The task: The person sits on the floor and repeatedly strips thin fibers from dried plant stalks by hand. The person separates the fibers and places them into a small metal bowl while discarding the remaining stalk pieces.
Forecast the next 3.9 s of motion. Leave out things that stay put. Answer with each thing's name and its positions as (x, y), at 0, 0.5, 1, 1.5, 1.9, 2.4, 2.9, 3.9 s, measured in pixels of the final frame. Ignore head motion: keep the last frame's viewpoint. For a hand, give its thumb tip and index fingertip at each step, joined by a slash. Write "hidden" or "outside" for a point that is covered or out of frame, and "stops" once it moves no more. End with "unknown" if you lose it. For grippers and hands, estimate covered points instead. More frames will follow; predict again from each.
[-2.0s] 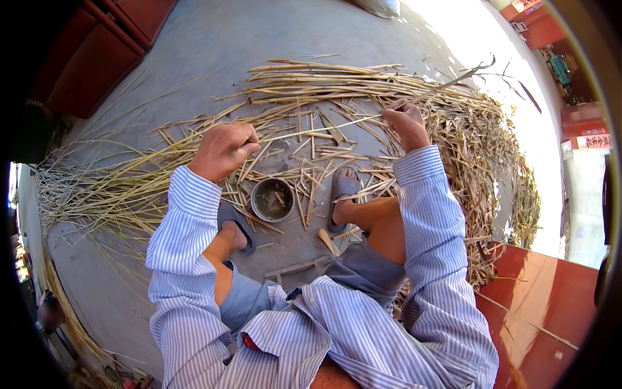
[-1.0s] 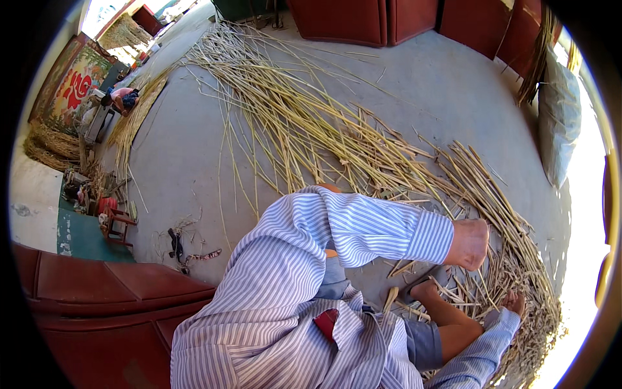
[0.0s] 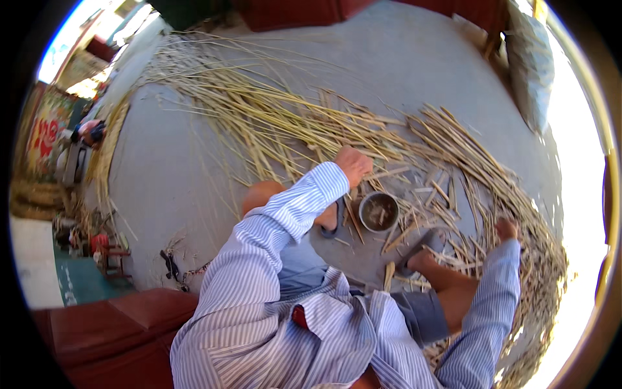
long dried plant stalk: hidden hidden (445, 162) (453, 170) (458, 171) (483, 178) (478, 174) (482, 164)
left hand: (362, 174)/(357, 171) (358, 226)/(363, 221) (357, 235)/(362, 232) (378, 223)/(380, 221) (451, 173)/(454, 161) (465, 165)/(466, 155) (465, 174)/(463, 157) (496, 167)/(496, 148)
right hand: (496, 227)/(498, 223) (428, 201)/(431, 196) (452, 164)/(457, 157) (460, 178)/(460, 175) (466, 183)/(468, 179) (516, 210)/(507, 209) (507, 180)/(497, 183) (473, 157)/(468, 158)

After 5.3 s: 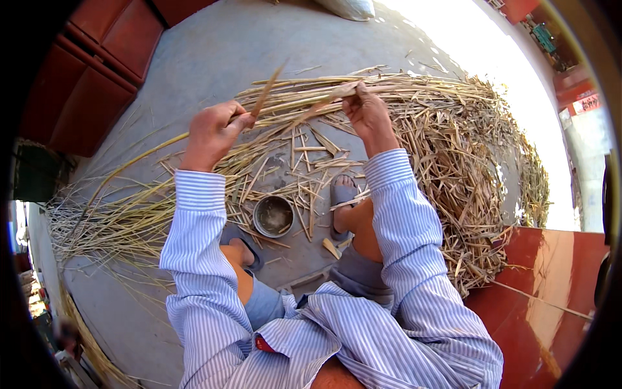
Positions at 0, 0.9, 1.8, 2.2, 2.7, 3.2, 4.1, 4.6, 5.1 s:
long dried plant stalk: (282, 107) (266, 112) (274, 108) (268, 118) (268, 121) (268, 119) (265, 119) (274, 115) (254, 126)
left hand: (252, 118)/(246, 120) (265, 118)/(251, 117) (205, 142)/(195, 140) (250, 131)/(241, 128) (210, 147)/(202, 147) (209, 154)/(198, 155) (196, 117)/(185, 113) (247, 129)/(240, 129) (225, 145)/(217, 151)
right hand: (361, 83)/(352, 85) (284, 101)/(272, 104) (368, 83)/(366, 83) (303, 98)/(300, 101) (349, 85)/(338, 87) (336, 82)/(331, 89) (329, 88)/(319, 91) (315, 89)/(306, 96) (292, 93)/(280, 92)

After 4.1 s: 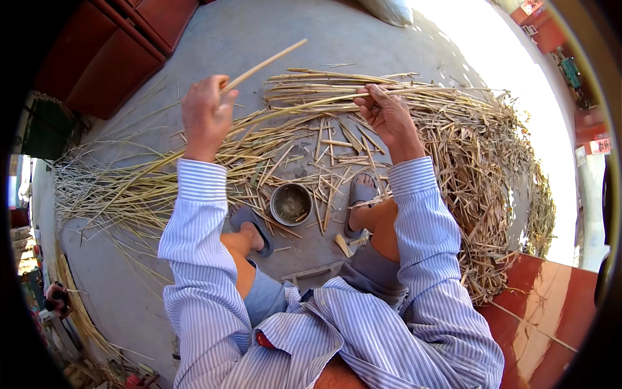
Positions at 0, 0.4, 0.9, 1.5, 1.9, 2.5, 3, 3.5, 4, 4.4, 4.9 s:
long dried plant stalk: (306, 105) (320, 101) (300, 108) (307, 100) (278, 107) (300, 95) (306, 99) (301, 106) (288, 96) (307, 98) (305, 103)
left hand: (239, 89)/(228, 83) (293, 110)/(285, 109) (267, 122)/(256, 127) (264, 119)/(257, 117) (193, 140)/(189, 144) (265, 110)/(255, 110) (289, 111)/(280, 112) (282, 120)/(267, 118) (224, 138)/(217, 140) (276, 115)/(271, 113) (276, 117)/(269, 119)
right hand: (374, 86)/(364, 87) (362, 84)/(351, 89) (343, 84)/(331, 80) (366, 79)/(357, 80) (451, 108)/(447, 105) (444, 86)/(449, 85) (347, 82)/(339, 77) (340, 81)/(336, 83) (386, 68)/(379, 62) (360, 76)/(353, 75) (339, 84)/(334, 85)

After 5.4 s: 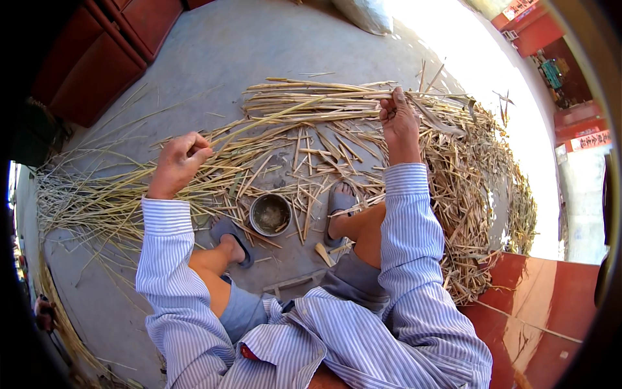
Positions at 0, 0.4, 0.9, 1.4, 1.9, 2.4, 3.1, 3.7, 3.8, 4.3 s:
long dried plant stalk: (282, 112) (284, 98) (298, 109) (294, 115) (298, 104) (303, 104) (280, 95) (308, 110) (310, 112) (305, 115)
left hand: (214, 150)/(208, 144) (255, 115)/(249, 114) (270, 124)/(262, 123) (276, 126)/(269, 121) (226, 127)/(222, 129) (245, 125)/(239, 124) (244, 109)/(239, 110) (282, 127)/(274, 122) (287, 125)/(281, 123) (272, 112)/(262, 105)
right hand: (396, 87)/(392, 92) (421, 101)/(413, 102) (338, 90)/(331, 94) (326, 95)/(315, 101) (389, 87)/(381, 81) (381, 88)/(373, 92) (353, 119)/(362, 128) (348, 92)/(339, 95) (344, 95)/(333, 97) (354, 97)/(342, 99)

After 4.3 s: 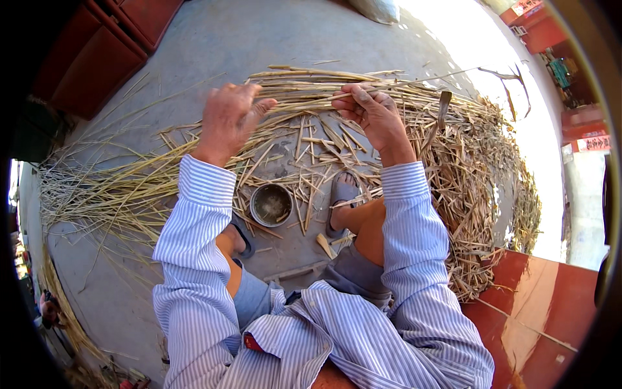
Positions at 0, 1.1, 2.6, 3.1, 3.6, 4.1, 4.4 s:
long dried plant stalk: (306, 104) (311, 94) (263, 134) (193, 171) (162, 200) (111, 236) (94, 236)
left hand: (270, 100)/(260, 94) (275, 109)/(267, 107) (235, 147)/(228, 145) (290, 138)/(276, 135) (225, 167)/(215, 162) (151, 217)/(145, 213) (113, 202)/(110, 201)
right hand: (358, 86)/(345, 87) (353, 80)/(344, 80) (393, 111)/(398, 109) (419, 133)/(414, 127) (383, 88)/(372, 82) (429, 122)/(427, 125) (410, 130)/(408, 130)

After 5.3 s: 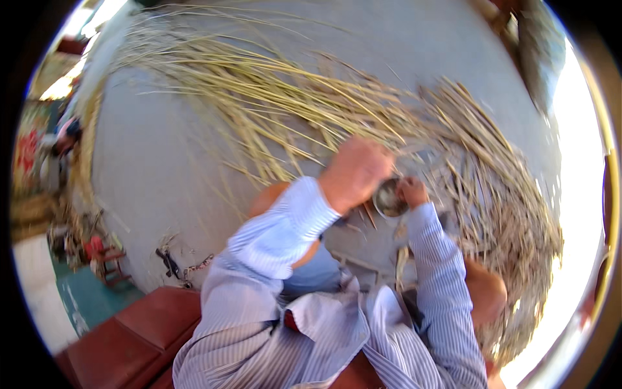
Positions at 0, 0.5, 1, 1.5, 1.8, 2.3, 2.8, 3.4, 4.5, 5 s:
long dried plant stalk: hidden hidden (477, 143) (465, 148) (480, 164) (526, 175) (525, 166) (530, 168) (536, 182) (549, 177)
left hand: (381, 177)/(376, 169) (391, 194)/(400, 175) (402, 196)/(409, 178) (396, 180)/(394, 161) (405, 173)/(414, 155) (508, 162)/(507, 152) (505, 145)/(502, 130) (502, 138)/(499, 123) (505, 158)/(501, 147) (503, 135)/(499, 123)
right hand: (397, 178)/(395, 183) (376, 205)/(377, 200) (412, 162)/(411, 167) (465, 154)/(466, 150) (483, 173)/(482, 169) (527, 191)/(527, 182) (535, 184)/(527, 176) (534, 169)/(525, 170) (546, 192)/(541, 187) (541, 192)/(537, 187)

